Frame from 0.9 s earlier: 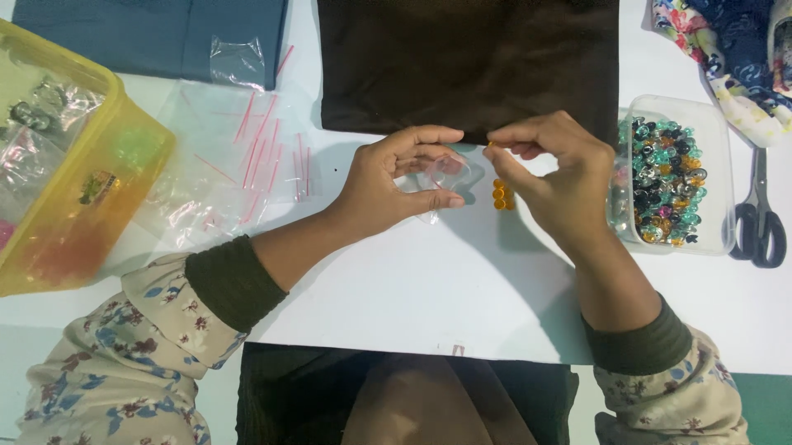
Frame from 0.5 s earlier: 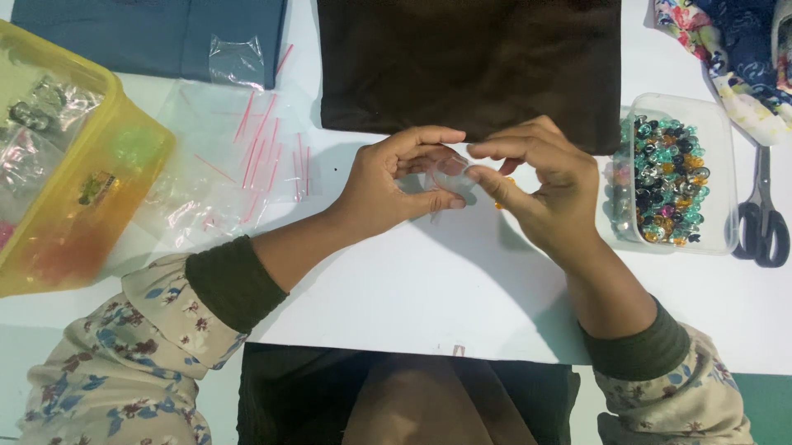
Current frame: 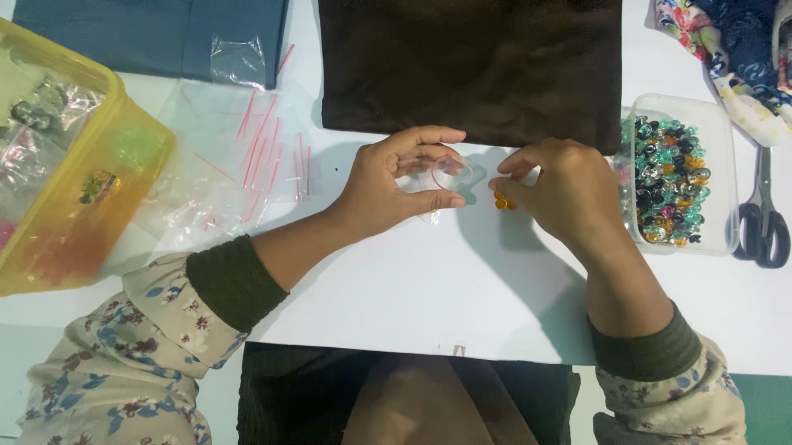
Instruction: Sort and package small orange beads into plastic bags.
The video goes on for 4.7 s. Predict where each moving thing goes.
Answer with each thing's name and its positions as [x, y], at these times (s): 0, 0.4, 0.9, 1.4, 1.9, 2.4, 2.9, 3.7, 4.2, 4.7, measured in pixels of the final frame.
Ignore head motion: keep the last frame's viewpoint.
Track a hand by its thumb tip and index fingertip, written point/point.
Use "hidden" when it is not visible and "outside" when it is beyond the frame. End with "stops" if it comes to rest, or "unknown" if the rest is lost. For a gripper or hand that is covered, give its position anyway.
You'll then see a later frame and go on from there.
small orange bead: hidden hidden hidden hidden [492, 155] [450, 185] hidden hidden hidden hidden
small orange bead: [514, 194] [514, 194] [514, 194] [514, 194] [514, 194] [514, 194] [521, 195] [513, 161] hidden hidden
left hand: [462, 206]/[459, 135] [463, 207]/[459, 136] [467, 206]/[464, 135] [465, 207]/[462, 138] [468, 207]/[465, 137] [474, 209]/[470, 138] stops
right hand: [506, 183]/[509, 169] [505, 178]/[510, 171] [469, 168]/[479, 146] [520, 187]/[520, 181] [488, 164]/[496, 146] [466, 182]/[461, 166] [527, 195]/[512, 188] [514, 171]/[514, 157] [474, 182]/[478, 162] [503, 200]/[504, 195]

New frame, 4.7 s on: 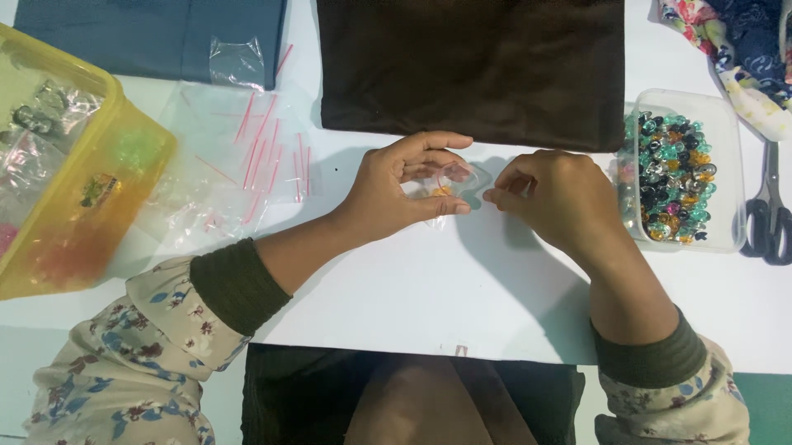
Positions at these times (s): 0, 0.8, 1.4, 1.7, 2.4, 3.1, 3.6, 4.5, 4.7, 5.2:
small clear zip bag: [444, 189] [445, 189] [447, 187] [444, 191] [444, 191] [447, 187] [442, 192] [453, 202] [455, 200] [457, 192]
left hand: [465, 211]/[465, 142] [468, 212]/[466, 142] [469, 210]/[468, 144] [468, 213]/[468, 146] [469, 214]/[468, 148] [470, 215]/[469, 148] [468, 206]/[467, 145] [472, 216]/[465, 117] [471, 213]/[462, 118] [468, 204]/[472, 128]
right hand: [503, 198]/[503, 192] [490, 163]/[497, 151] [479, 172]/[479, 162] [514, 173]/[503, 160] [506, 214]/[507, 201] [481, 175]/[490, 155] [514, 215]/[518, 196] [472, 196]/[471, 176] [502, 181]/[471, 174] [478, 194]/[479, 181]

